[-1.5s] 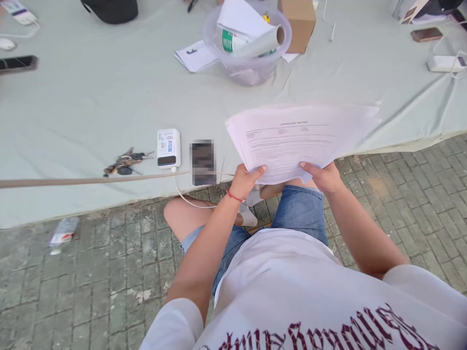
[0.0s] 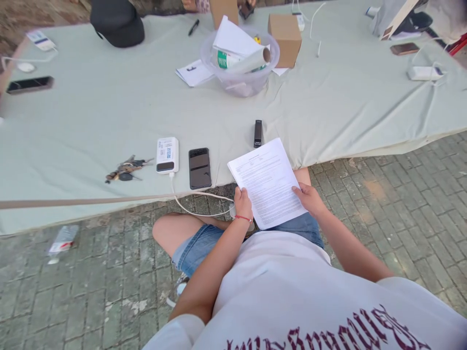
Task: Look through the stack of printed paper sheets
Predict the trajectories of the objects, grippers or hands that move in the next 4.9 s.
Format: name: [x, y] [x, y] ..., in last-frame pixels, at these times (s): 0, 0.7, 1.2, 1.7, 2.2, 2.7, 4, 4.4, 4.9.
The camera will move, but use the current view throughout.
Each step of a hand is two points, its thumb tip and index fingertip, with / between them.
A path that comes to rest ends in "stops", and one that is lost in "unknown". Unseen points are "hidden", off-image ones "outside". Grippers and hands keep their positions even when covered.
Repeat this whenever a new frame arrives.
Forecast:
stack of printed paper sheets: [268, 184] [271, 184] [271, 188] [273, 191] [273, 191] [272, 191] [272, 189] [273, 193] [275, 193]
small black stapler: [258, 133] [258, 133] [258, 133] [258, 133] [258, 133] [258, 133] [255, 139] [254, 142] [250, 145]
right hand: [292, 186]/[289, 189] [297, 181]/[292, 181] [299, 173]/[292, 169] [243, 178]/[234, 178] [247, 163]/[240, 164] [239, 161]/[243, 165] [250, 133]/[246, 126] [249, 138]/[245, 130] [250, 140]/[244, 135]

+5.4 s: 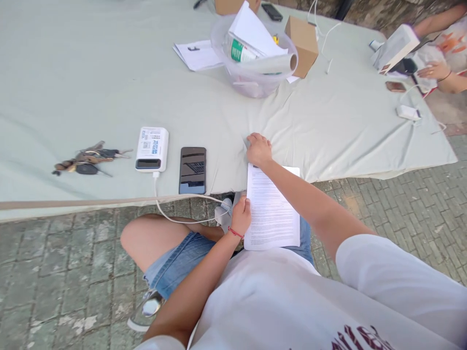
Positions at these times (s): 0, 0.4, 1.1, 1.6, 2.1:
left hand: [248, 198]/[251, 205] [239, 203]/[242, 208] [241, 205]/[242, 212] [181, 205]/[183, 204] [207, 168]/[184, 151]
right hand: [251, 148]/[244, 141] [269, 117]/[264, 121] [283, 206]/[278, 204] stops

